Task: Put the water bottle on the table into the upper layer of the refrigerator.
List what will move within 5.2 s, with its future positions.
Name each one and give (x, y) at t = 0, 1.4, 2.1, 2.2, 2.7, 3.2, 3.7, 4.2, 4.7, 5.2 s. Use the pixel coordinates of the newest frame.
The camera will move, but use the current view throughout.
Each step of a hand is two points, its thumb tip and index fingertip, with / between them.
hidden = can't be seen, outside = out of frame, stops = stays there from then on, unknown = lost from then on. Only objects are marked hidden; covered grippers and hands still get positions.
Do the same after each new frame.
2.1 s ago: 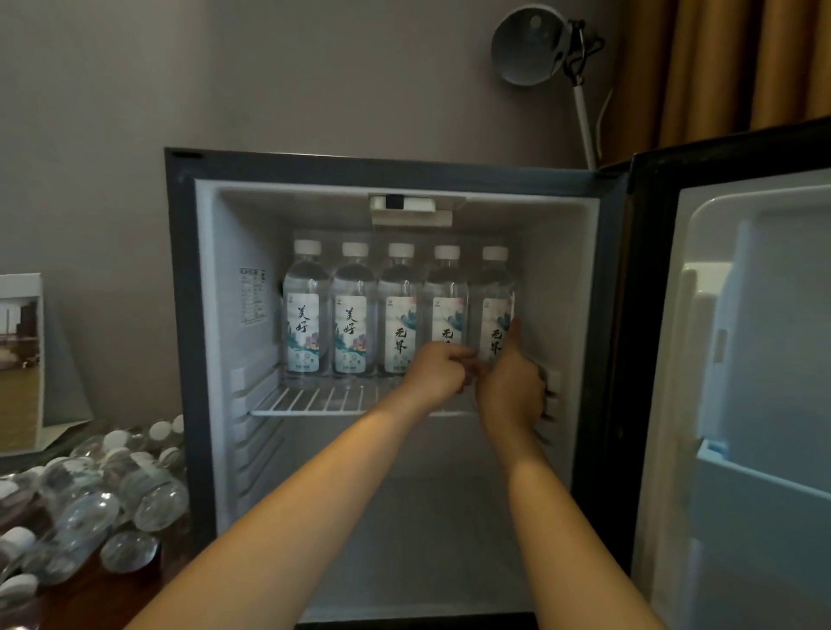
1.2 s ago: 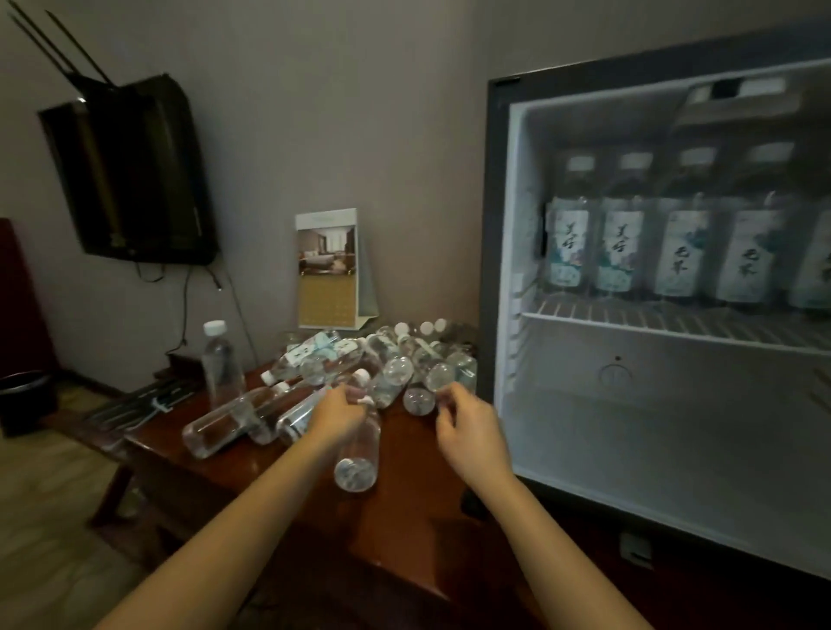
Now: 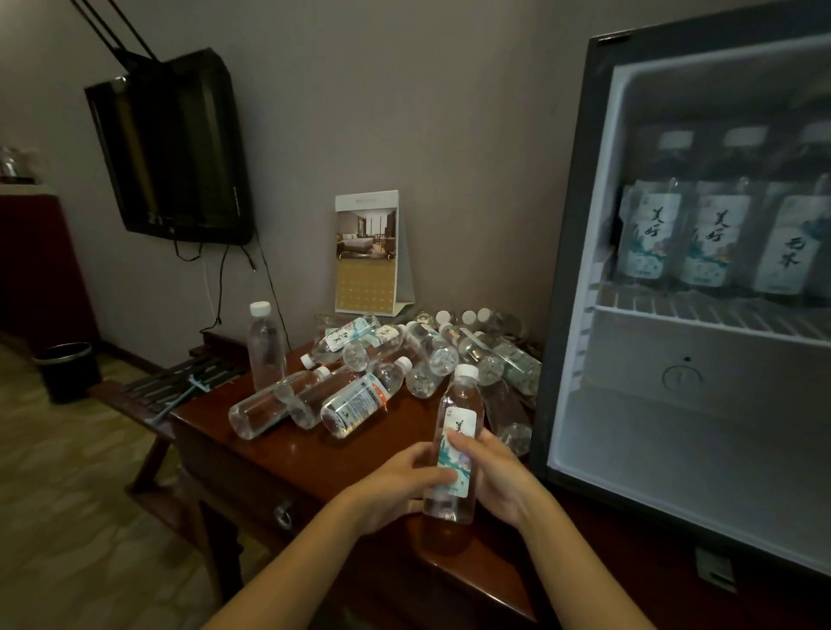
clear water bottle with 美好 label: (456, 446) (638, 372) (619, 359) stops
left hand: (462, 477)/(457, 453) (637, 407)/(633, 364) (611, 408)/(613, 367) (613, 409)/(615, 367) (620, 421)/(615, 373) (586, 426)/(614, 427) (440, 418)/(464, 414) (398, 420)/(417, 413) (421, 429)/(433, 426) (426, 406)/(428, 428)
right hand: (444, 441)/(444, 427) (621, 394)/(641, 363) (603, 374)/(622, 359) (604, 375)/(624, 359) (624, 393)/(650, 377) (614, 409)/(600, 414) (472, 414)/(461, 408) (463, 357)/(481, 342) (451, 369)/(477, 342) (451, 386)/(477, 351)

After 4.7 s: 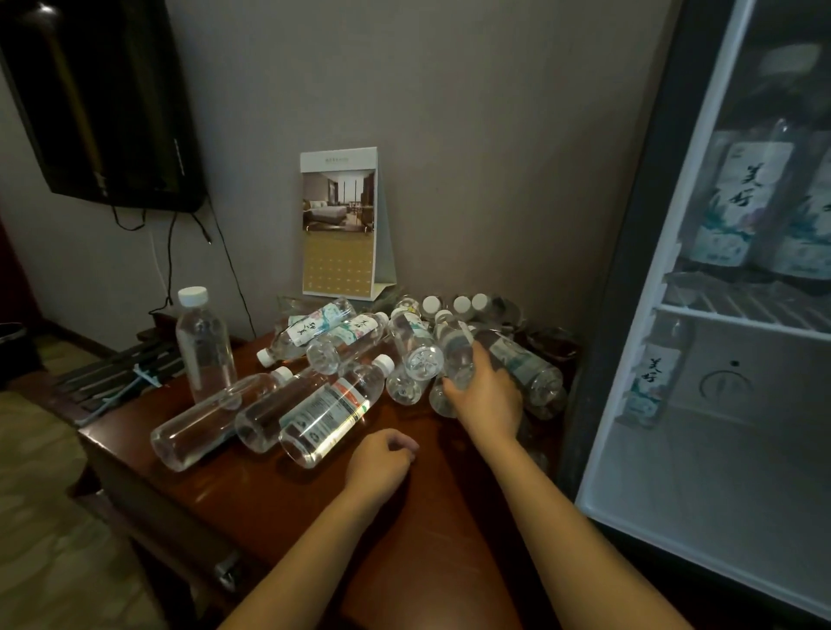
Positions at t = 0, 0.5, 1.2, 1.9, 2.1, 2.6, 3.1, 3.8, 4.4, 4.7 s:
clear water bottle with 无界 label: (457, 353) (460, 374) (454, 439) (561, 474) (671, 517) (786, 454) (726, 390) (714, 379) stops
left hand: (406, 451)/(421, 448) (413, 423)/(416, 450) (465, 424)/(467, 445) (562, 511)/(556, 481) (663, 555)/(649, 512) (761, 484)/(742, 428) (691, 440)/(688, 398) (689, 451)/(680, 408) (651, 536)/(665, 518) (503, 501)/(521, 501)
right hand: (444, 375)/(475, 339) (446, 400)/(478, 354) (455, 506)/(442, 437) (566, 507)/(594, 411) (675, 563)/(699, 463) (747, 477)/(789, 416) (707, 401)/(733, 375) (689, 413)/(723, 378) (667, 464)/(664, 471) (527, 477)/(505, 472)

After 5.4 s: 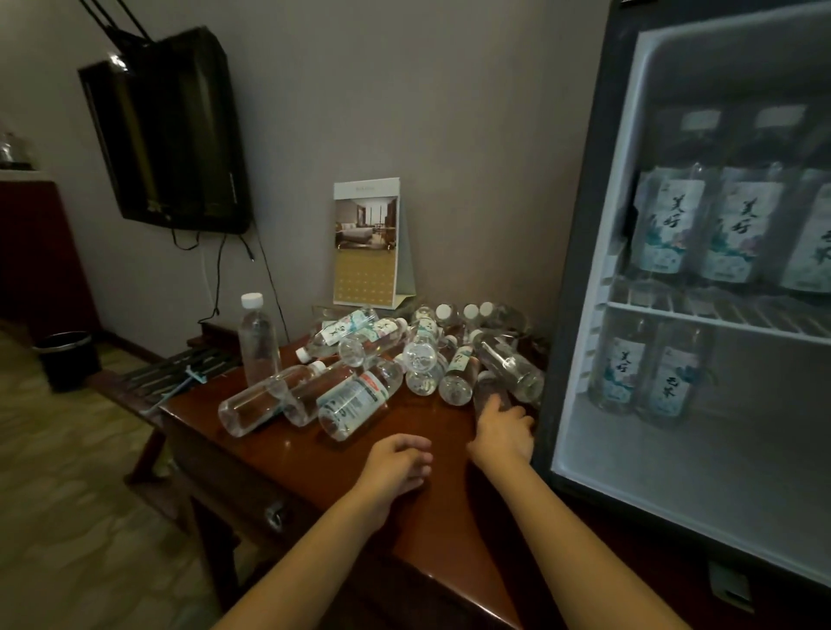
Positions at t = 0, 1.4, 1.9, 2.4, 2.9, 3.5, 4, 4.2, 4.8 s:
clear water bottle with 无界 label: (492, 400) (630, 489) (760, 432) (734, 394) (730, 387) stops
clear water bottle with 美好 label and orange patch: (360, 399) (360, 399) (360, 399) (360, 399) (360, 399) (360, 399) (360, 399) (361, 396) (389, 409)
left hand: (419, 456)/(429, 447) (645, 476)/(639, 404) (769, 449)/(737, 402) (695, 429)/(708, 411) (674, 422)/(689, 398) (596, 453)/(616, 440) (394, 428)/(395, 402) (364, 426)/(355, 387) (382, 400)/(367, 392)
right hand: (476, 441)/(499, 396) (599, 538)/(607, 462) (713, 475)/(738, 435) (707, 419)/(742, 403) (703, 422)/(713, 402) (645, 402)/(639, 404) (463, 424)/(453, 426) (429, 446)/(423, 441) (396, 401)/(403, 412)

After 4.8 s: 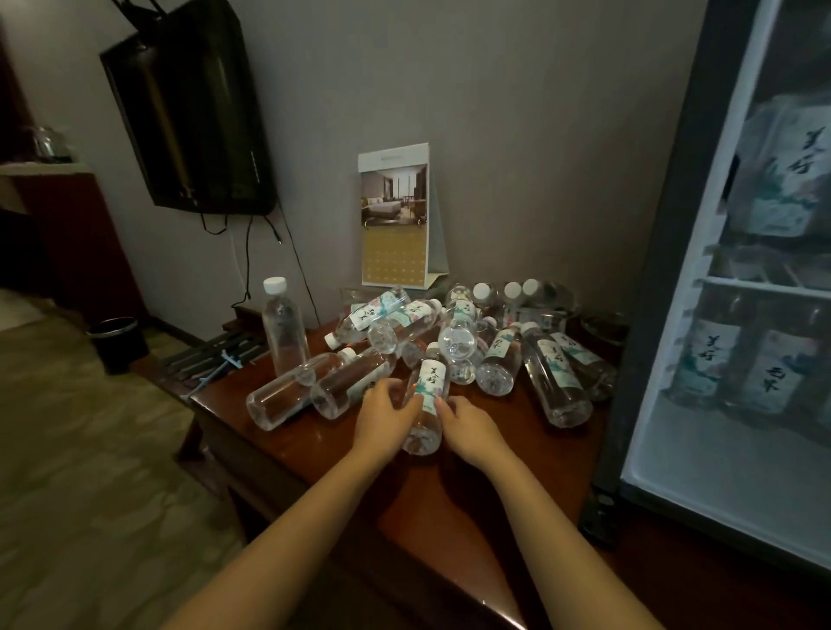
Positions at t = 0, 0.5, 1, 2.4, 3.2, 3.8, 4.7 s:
clear water bottle with 美好 label and orange patch: (426, 400) (426, 403) (442, 405) outside outside outside outside
left hand: (419, 392)/(402, 382) (420, 403)/(413, 404) (452, 457)/(433, 412) outside outside outside (462, 443)/(486, 444)
right hand: (435, 394)/(441, 404) (429, 413)/(432, 403) (446, 449)/(448, 394) outside outside outside (556, 405)/(543, 414)

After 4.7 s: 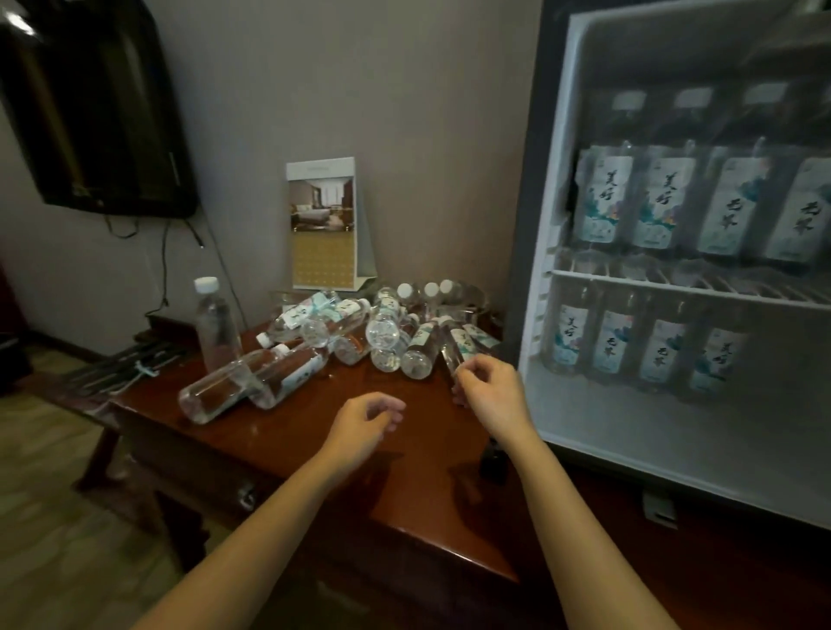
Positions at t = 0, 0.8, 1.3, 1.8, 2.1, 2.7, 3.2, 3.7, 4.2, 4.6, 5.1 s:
clear water bottle with 美好 label: (458, 348) (456, 354) (411, 370) (445, 396) (513, 399) (723, 393) (780, 390) (776, 369) stops
left hand: (388, 411)/(407, 409) (367, 424)/(383, 419) (438, 391)/(442, 399) (468, 426)/(460, 412) (534, 439)/(532, 420) (753, 426)/(735, 383) (764, 418)/(758, 390) (769, 402)/(755, 376) (728, 385)/(733, 375) (683, 384)/(691, 377) (528, 402)/(545, 408)
right hand: (459, 372)/(449, 379) (434, 384)/(476, 357) (420, 424)/(448, 374) (441, 457)/(464, 409) (512, 463)/(529, 403) (691, 429)/(736, 389) (745, 420)/(800, 408) (765, 401)/(785, 402) (741, 390)/(780, 393) (738, 401)/(778, 388) (565, 387)/(560, 392)

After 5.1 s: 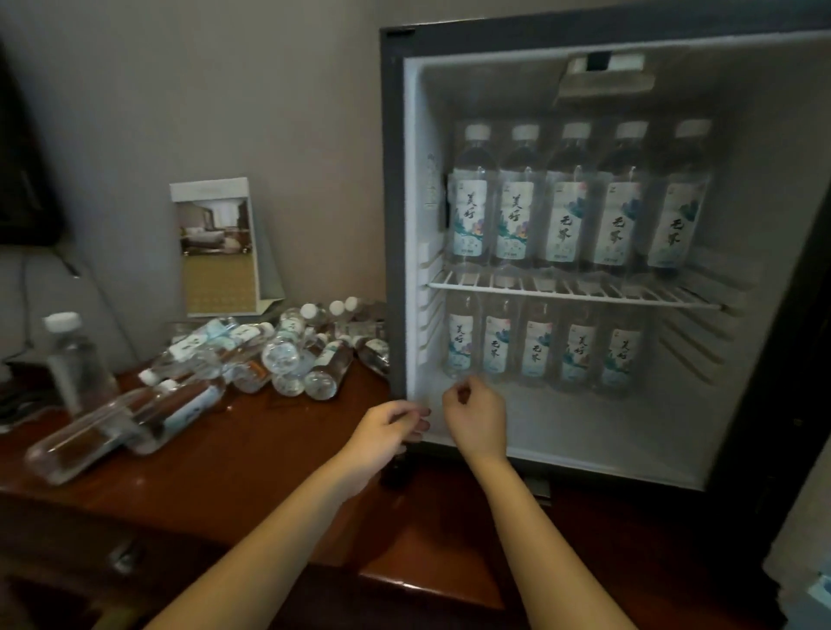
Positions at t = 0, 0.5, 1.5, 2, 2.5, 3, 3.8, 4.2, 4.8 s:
clear water bottle with 无界 label: (175, 413) (175, 413) (208, 448) (292, 418) (422, 402) (490, 379) (460, 347) stops
left hand: (417, 409)/(434, 413) (223, 424)/(235, 410) (209, 465)/(203, 450) (305, 459)/(297, 410) (438, 454)/(421, 388) (504, 425)/(482, 367) (455, 387)/(433, 347) (456, 390)/(439, 350) (409, 447)/(424, 424)
right hand: (451, 390)/(449, 396) (301, 426)/(296, 423) (211, 449)/(220, 487) (297, 421)/(303, 386) (427, 411)/(433, 365) (494, 395)/(497, 355) (458, 351)/(472, 332) (458, 349)/(470, 331) (442, 382)/(433, 386)

